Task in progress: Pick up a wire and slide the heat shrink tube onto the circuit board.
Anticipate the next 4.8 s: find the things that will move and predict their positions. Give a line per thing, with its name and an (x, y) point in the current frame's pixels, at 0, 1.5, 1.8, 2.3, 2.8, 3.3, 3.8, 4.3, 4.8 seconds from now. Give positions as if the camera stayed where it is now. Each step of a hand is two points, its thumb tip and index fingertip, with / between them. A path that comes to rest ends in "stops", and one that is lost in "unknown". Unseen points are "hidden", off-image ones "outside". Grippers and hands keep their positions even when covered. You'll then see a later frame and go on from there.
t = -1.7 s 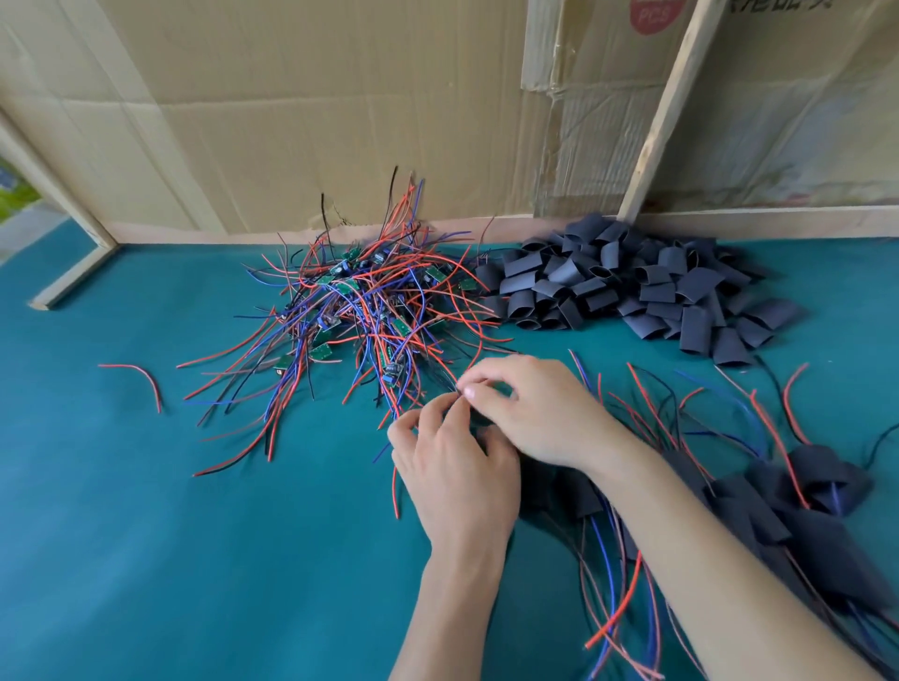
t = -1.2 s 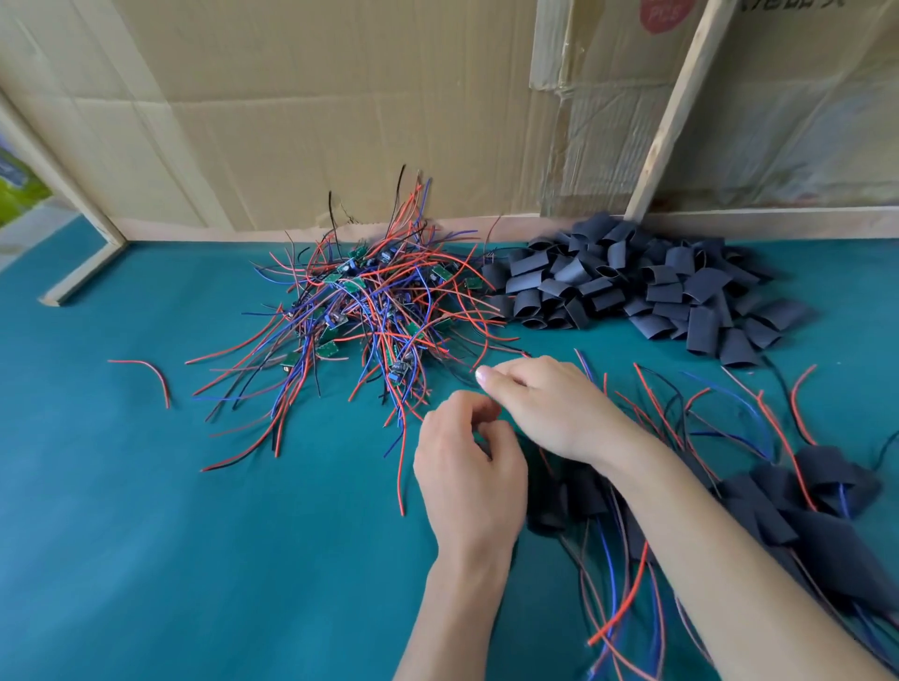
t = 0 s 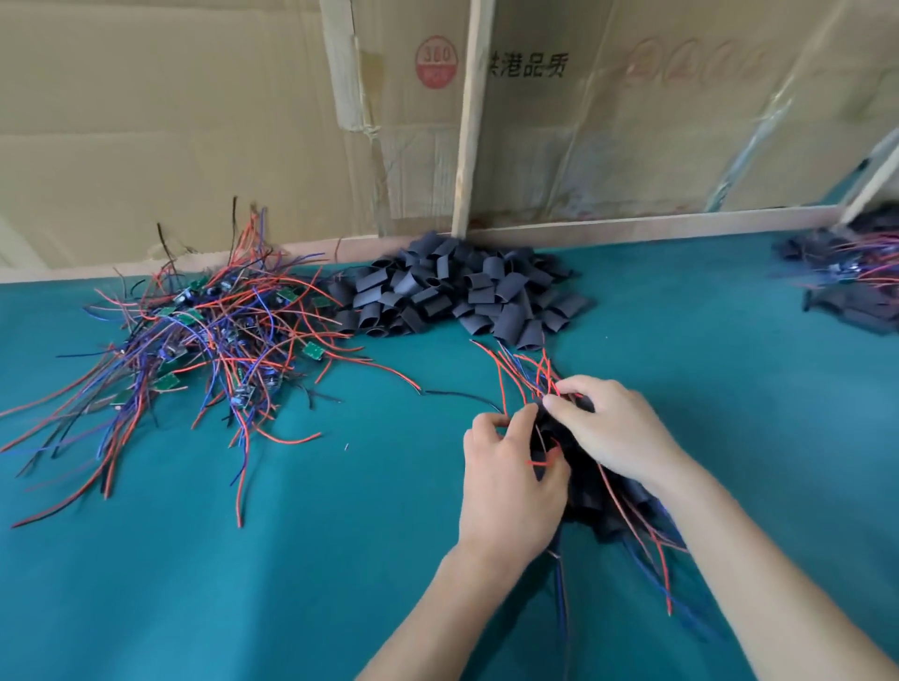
bunch of sleeved circuit boards with wires: (590, 477) (551, 433) stops
small green circuit board with wires: hidden (299, 373) (265, 409) (307, 384) (271, 374) (250, 399) (270, 445) (276, 443) (277, 428)
black heat shrink tube: hidden hidden hidden hidden hidden hidden hidden (384, 308) (355, 333)
left hand: (553, 451)/(543, 405) (118, 475)/(138, 474) (267, 376)/(293, 396) (320, 357)/(308, 377) (282, 343)/(270, 365) (258, 349)/(291, 379) (282, 403)/(303, 417) (287, 404)/(307, 418) (281, 388)/(308, 375)
right hand: (546, 395)/(548, 398) (325, 386)/(313, 386) (285, 434)/(269, 420) (405, 380)/(394, 369) (393, 448)/(399, 449) (445, 389)/(441, 399) (365, 312)/(384, 296) (380, 304)/(374, 290) (377, 335)/(374, 338)

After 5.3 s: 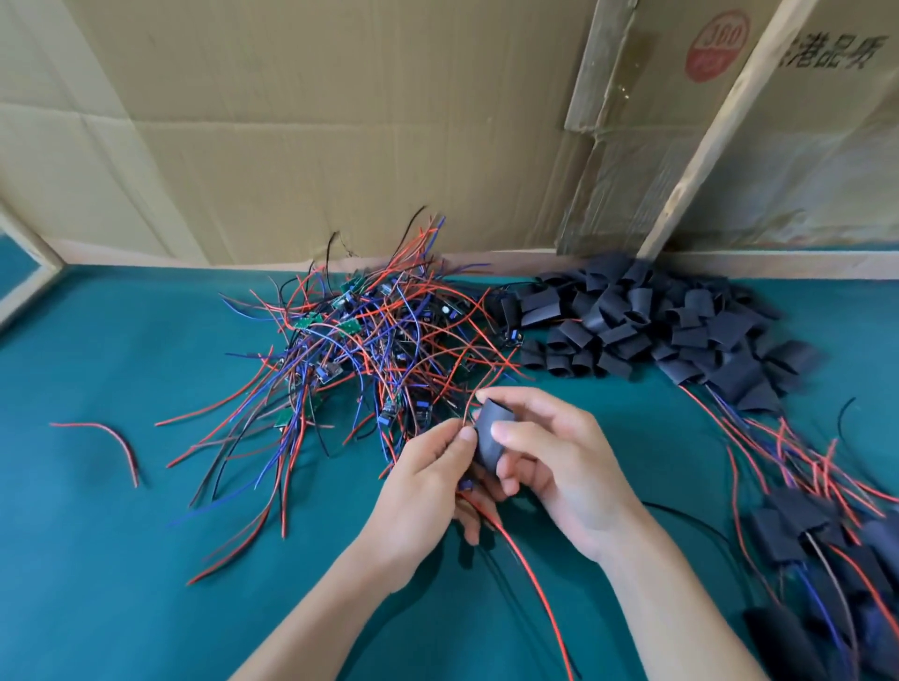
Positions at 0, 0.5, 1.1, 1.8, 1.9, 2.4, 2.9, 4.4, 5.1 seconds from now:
small green circuit board with wires: (466, 484) (467, 500) (470, 501) (487, 436) (495, 437) (498, 440) (508, 439) hidden hidden
black heat shrink tube: (492, 433) (577, 377) (586, 373) (543, 404) (527, 418) (521, 418) (515, 427) (801, 539) (801, 539)
left hand: (475, 431)/(490, 469) (487, 441)/(517, 470) (492, 450)/(517, 484) (485, 459)/(482, 440) (488, 459)/(488, 441) (487, 455)/(492, 441) (499, 453)/(487, 456) (460, 441)/(465, 442) (486, 436)/(462, 464)
right hand: (494, 437)/(476, 405) (588, 368)/(605, 373) (599, 366)/(607, 378) (548, 397)/(558, 388) (529, 398)/(541, 397) (531, 406)/(537, 401) (510, 412)/(517, 414) (496, 410)/(516, 429) (444, 637)/(475, 631)

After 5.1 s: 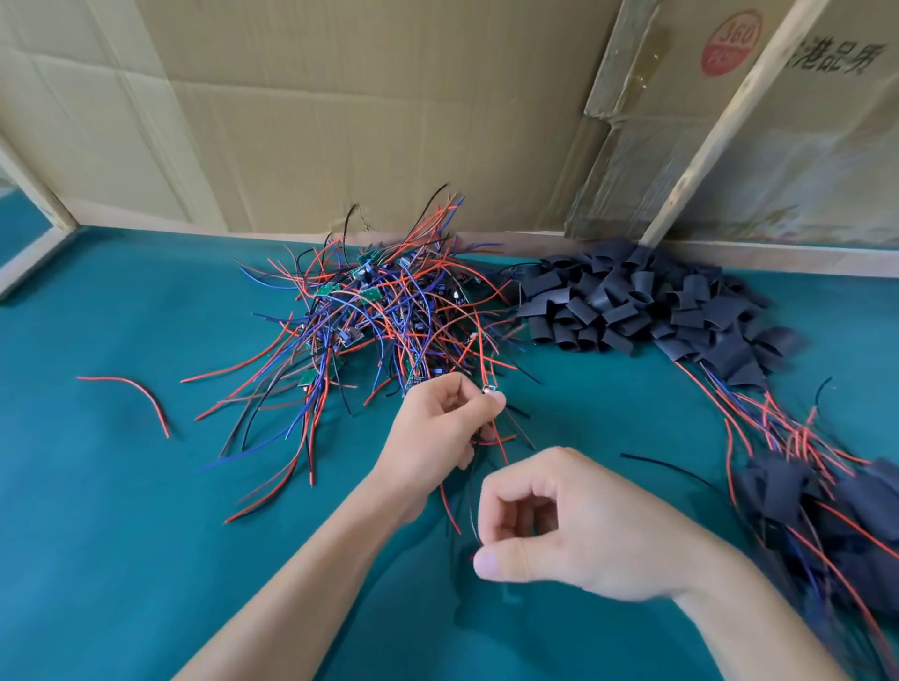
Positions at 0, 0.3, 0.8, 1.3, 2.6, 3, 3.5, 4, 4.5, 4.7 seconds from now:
small green circuit board with wires: (490, 395) (497, 405) (527, 438) (500, 443) (507, 452) (505, 448) (498, 437) (493, 430) (497, 405) (500, 407)
black heat shrink tube: hidden hidden (589, 342) (583, 387) (639, 339) (615, 357) (627, 355) (605, 364) (514, 387) (517, 387)
left hand: (504, 396)/(482, 420) (514, 385)/(486, 406) (544, 459)/(533, 413) (512, 428)/(526, 435) (516, 453)/(550, 437) (511, 450)/(549, 441) (503, 439)/(540, 427) (497, 428)/(532, 416) (494, 418)/(491, 397) (494, 421)/(498, 398)
right hand: (474, 561)/(501, 557) (497, 590)/(511, 582) (579, 347)/(582, 334) (609, 385)/(602, 399) (637, 336)/(643, 336) (606, 351)/(611, 350) (633, 340)/(634, 354) (600, 354)/(601, 359) (503, 385)/(509, 381) (511, 381)/(517, 378)

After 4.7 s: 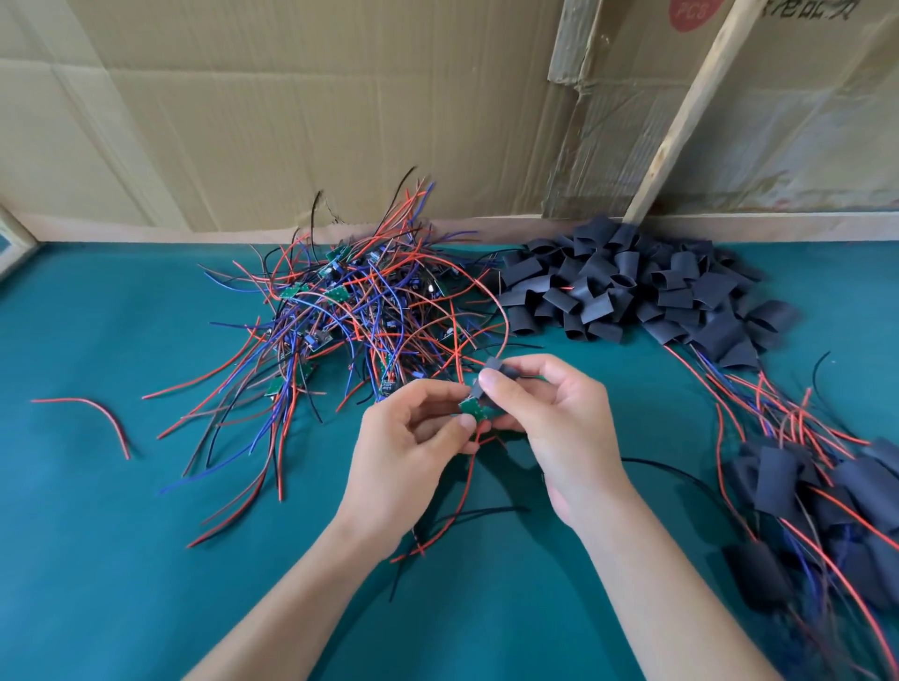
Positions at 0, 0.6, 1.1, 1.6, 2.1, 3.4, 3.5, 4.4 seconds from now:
small green circuit board with wires: (475, 407) (473, 402) (478, 402) (499, 382) (766, 472) hidden hidden hidden
black heat shrink tube: (490, 385) (482, 384) (486, 385) (502, 371) (762, 467) (772, 483) stops
small green circuit board with wires: hidden hidden hidden hidden hidden (419, 386) (425, 391) (458, 441)
black heat shrink tube: hidden hidden hidden hidden hidden (519, 410) (511, 407) (506, 394)
left hand: (469, 421)/(472, 398) (478, 411)/(459, 412) (483, 418)/(462, 403) (479, 415)/(459, 416) (456, 537)/(477, 513) (428, 436)/(442, 384) (434, 438)/(450, 395) (483, 438)/(473, 407)
right hand: (485, 379)/(492, 375) (475, 377)/(476, 380) (474, 378)/(482, 377) (491, 372)/(493, 370) (808, 427)/(814, 398) (524, 405)/(535, 424) (512, 408)/(530, 418) (507, 392)/(509, 367)

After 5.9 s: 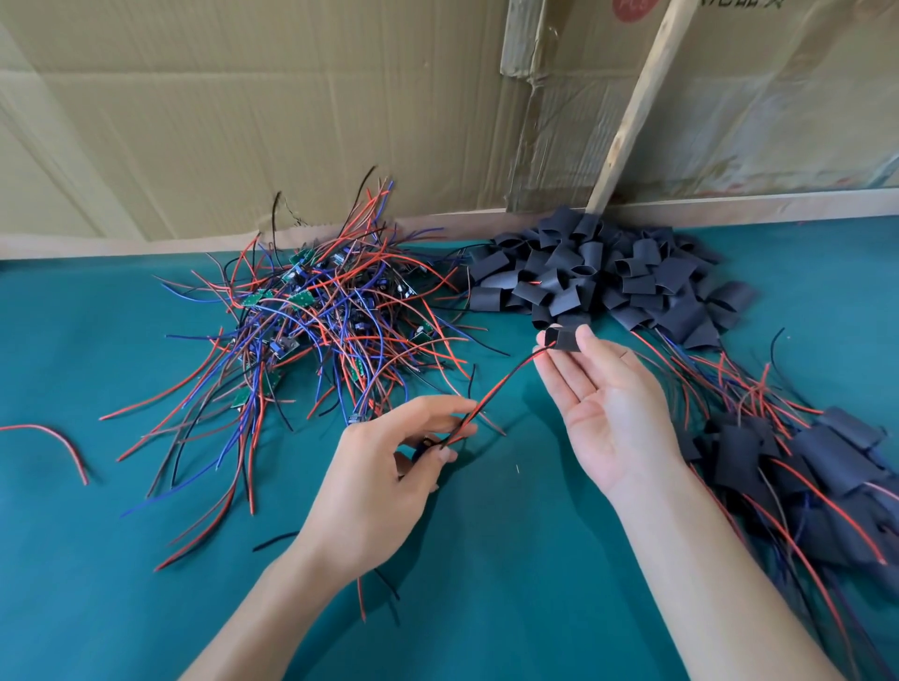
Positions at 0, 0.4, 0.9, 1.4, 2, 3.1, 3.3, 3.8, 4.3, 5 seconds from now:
small green circuit board with wires: (426, 449) (426, 441) (450, 413) (461, 403) (440, 413) (437, 419) (438, 424) (435, 424) (619, 434) hidden
black heat shrink tube: (565, 337) (491, 371) (470, 396) (489, 379) (460, 398) (459, 396) (465, 404) (446, 421) (624, 432) hidden
left hand: (436, 450)/(472, 409) (440, 441)/(463, 415) (442, 417)/(450, 404) (441, 423)/(448, 425) (416, 421)/(422, 435) (423, 435)/(414, 444) (425, 440)/(420, 450) (424, 433)/(410, 454) (442, 417)/(440, 435) (398, 420)/(405, 409)
right hand: (574, 331)/(587, 347) (506, 364)/(509, 344) (469, 391)/(480, 372) (487, 375)/(506, 354) (457, 387)/(474, 384) (461, 426)/(481, 382) (464, 425)/(460, 366) (441, 448)/(431, 406) (597, 425)/(589, 399) (426, 342)/(404, 314)

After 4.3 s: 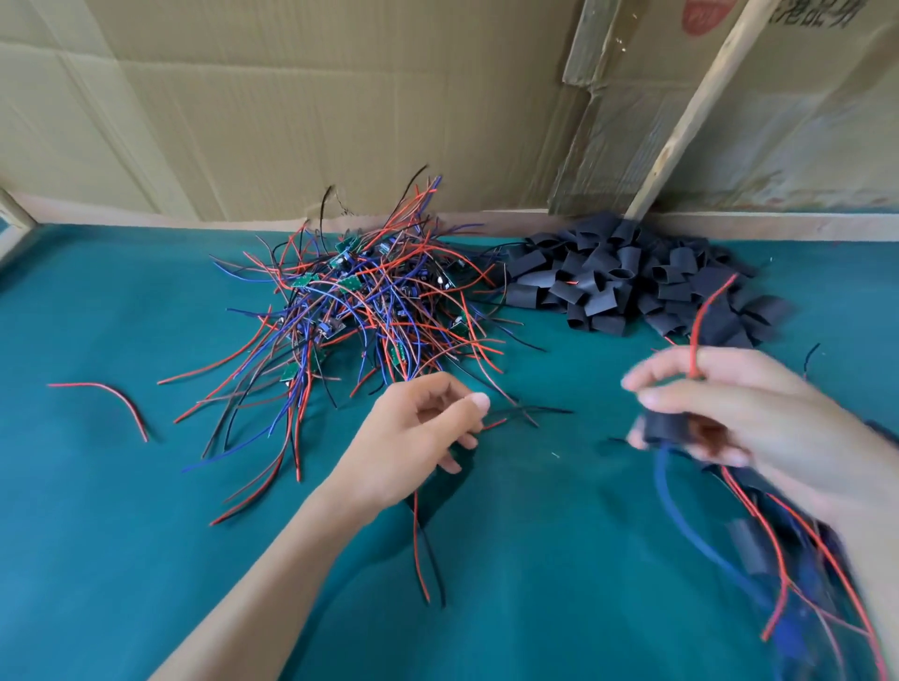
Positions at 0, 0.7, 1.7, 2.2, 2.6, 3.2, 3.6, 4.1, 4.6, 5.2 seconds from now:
small green circuit board with wires: hidden (464, 323) (501, 300) (452, 418) (446, 431) (447, 426) (447, 434) (449, 435) (451, 430) (459, 438)
black heat shrink tube: hidden hidden hidden (604, 324) (605, 319) (535, 408) (535, 408) (515, 408) (478, 425) (622, 337)
left hand: (486, 403)/(480, 421) (438, 405)/(446, 394) (449, 352)/(497, 376) (450, 407)/(482, 402) (447, 424)/(483, 421) (452, 418)/(477, 406) (453, 418)/(479, 408) (448, 415)/(481, 416) (467, 409)/(471, 406) (471, 416)/(484, 416)
right hand: (642, 418)/(631, 395) (463, 334)/(443, 306) (495, 318)/(492, 300) (518, 368)/(511, 353) (569, 349)/(582, 336) (591, 367)/(570, 362) (529, 448)/(521, 391) (512, 413)/(507, 397) (493, 433)/(486, 416) (632, 338)/(634, 320)

